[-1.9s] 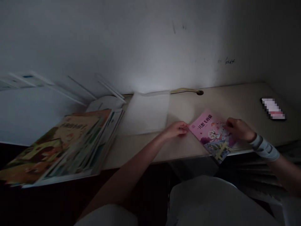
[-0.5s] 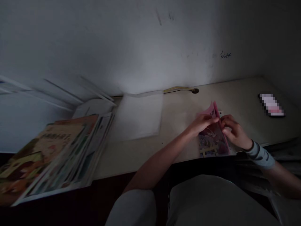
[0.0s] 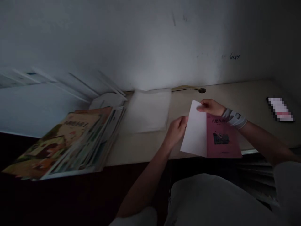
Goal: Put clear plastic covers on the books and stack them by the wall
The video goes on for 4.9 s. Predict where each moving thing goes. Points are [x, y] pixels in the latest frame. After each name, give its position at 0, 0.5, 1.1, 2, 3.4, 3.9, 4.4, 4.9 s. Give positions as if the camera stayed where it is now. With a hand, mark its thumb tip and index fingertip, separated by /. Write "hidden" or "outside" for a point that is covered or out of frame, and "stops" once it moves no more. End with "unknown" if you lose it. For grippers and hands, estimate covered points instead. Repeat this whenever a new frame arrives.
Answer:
pink picture book: [209, 132] [218, 140] [220, 141] [221, 147] [225, 130] [224, 138] [222, 130] [219, 129]
clear plastic book cover: hidden [200, 128] [202, 131] [203, 132] [205, 126] [205, 126] [206, 120] [209, 112]
left hand: [190, 121]/[192, 124] [193, 125]/[195, 117] [215, 144]/[208, 125] [195, 129]/[195, 122] [197, 127]/[197, 124] [200, 130]/[203, 123] [190, 132]/[187, 125] [201, 127]/[202, 126]
right hand: [198, 110]/[201, 109] [213, 114]/[212, 110] [218, 113]/[218, 113] [217, 134]/[217, 129] [207, 154]/[201, 139] [213, 114]/[213, 109] [221, 103]/[223, 106] [227, 104]/[230, 108]

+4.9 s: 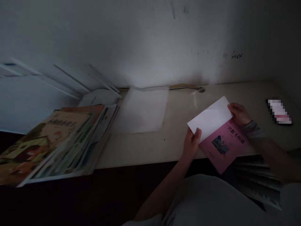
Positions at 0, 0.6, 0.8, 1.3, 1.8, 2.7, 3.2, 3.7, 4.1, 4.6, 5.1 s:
pink picture book: [218, 132] [214, 137] [213, 138] [213, 138] [211, 143] [210, 141] [206, 143] [206, 145] [206, 144] [201, 137] [210, 141]
clear plastic book cover: [208, 114] [204, 114] [200, 115] [207, 116] [205, 117] [201, 115] [196, 115] [201, 122] [201, 121] [197, 110] [209, 116]
left hand: [200, 130]/[201, 128] [195, 129]/[186, 117] [192, 126]/[192, 121] [193, 126]/[193, 126] [195, 128]/[192, 125] [181, 112]/[182, 114] [177, 110]/[178, 111] [182, 120]/[178, 114] [186, 126]/[177, 116] [174, 122]/[178, 126] [188, 129]/[187, 135]
right hand: [228, 106]/[230, 110] [228, 111]/[230, 115] [225, 113]/[227, 118] [226, 114]/[226, 113] [199, 133]/[194, 126] [224, 119]/[229, 121] [220, 124]/[225, 127] [219, 126]/[225, 128] [218, 117]/[221, 122] [218, 116]/[220, 119] [226, 119]/[226, 124]

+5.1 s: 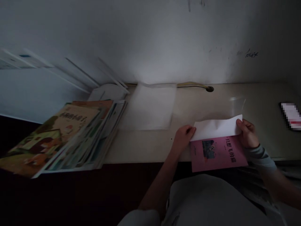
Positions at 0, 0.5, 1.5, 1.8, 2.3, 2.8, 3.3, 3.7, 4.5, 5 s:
pink picture book: [218, 143] [217, 142] [211, 141] stops
clear plastic book cover: [218, 117] [215, 117] [209, 111] [206, 111] [206, 113] [210, 114] [208, 110] [209, 111] [209, 110] [207, 111]
left hand: [195, 129]/[194, 135] [192, 124]/[191, 128] [188, 122]/[182, 116] [188, 123]/[182, 117] [188, 123]/[185, 119] [192, 125]/[186, 117] [193, 121]/[189, 116] [192, 124]/[187, 114] [192, 123]/[188, 118] [193, 126]/[189, 116]
right hand: [237, 121]/[236, 126] [233, 121]/[239, 129] [227, 118]/[226, 122] [225, 122]/[224, 124] [227, 120]/[227, 124] [228, 117]/[228, 118] [225, 120]/[228, 120] [226, 122]/[227, 115] [226, 118]/[227, 120] [225, 120]/[228, 118]

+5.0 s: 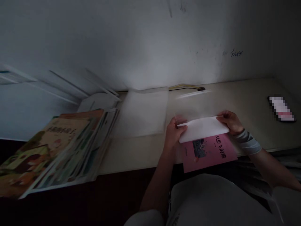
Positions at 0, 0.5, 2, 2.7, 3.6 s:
pink picture book: [206, 142] [204, 140] [210, 134] [206, 134] [207, 137]
clear plastic book cover: [200, 111] [198, 110] [206, 106] [204, 112] [204, 113]
left hand: [187, 127]/[183, 117] [185, 122]/[181, 118] [197, 123]/[187, 109] [185, 121]/[184, 121] [186, 124]/[185, 127]
right hand: [217, 118]/[220, 115] [218, 113]/[221, 113] [219, 108]/[223, 117] [220, 117]/[223, 118] [217, 119]/[217, 115]

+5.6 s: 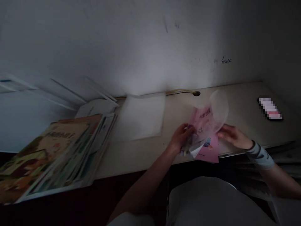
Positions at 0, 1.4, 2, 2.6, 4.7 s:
pink picture book: [205, 134] [200, 145] [199, 123] [199, 129] [196, 125]
clear plastic book cover: [210, 121] [200, 170] [201, 137] [201, 143] [197, 123]
left hand: [192, 127]/[192, 127] [182, 163]/[182, 159] [181, 130]/[188, 125] [181, 137]/[190, 127] [184, 133]/[184, 129]
right hand: [221, 134]/[212, 126] [229, 142]/[220, 126] [218, 125]/[211, 121] [223, 134]/[210, 130] [210, 126]/[207, 123]

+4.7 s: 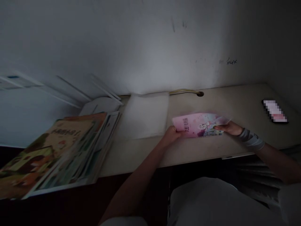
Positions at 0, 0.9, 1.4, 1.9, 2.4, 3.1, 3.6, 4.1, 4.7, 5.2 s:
pink picture book: [200, 125] [203, 125] [204, 126] [203, 124] [204, 124] [203, 121] [204, 132] [204, 128] stops
clear plastic book cover: [201, 124] [203, 124] [204, 125] [203, 123] [204, 122] [202, 115] [207, 144] [205, 139] [205, 137] [204, 134]
left hand: [188, 133]/[188, 129] [197, 130]/[190, 118] [202, 128]/[198, 116] [189, 122]/[183, 114] [186, 118]/[185, 115] [183, 109]/[183, 109] [187, 164]/[190, 163] [189, 155]/[188, 156] [190, 146]/[190, 143] [214, 169]/[210, 149]
right hand: [214, 127]/[211, 123] [210, 126]/[211, 111] [208, 128]/[209, 115] [213, 123]/[216, 112] unknown

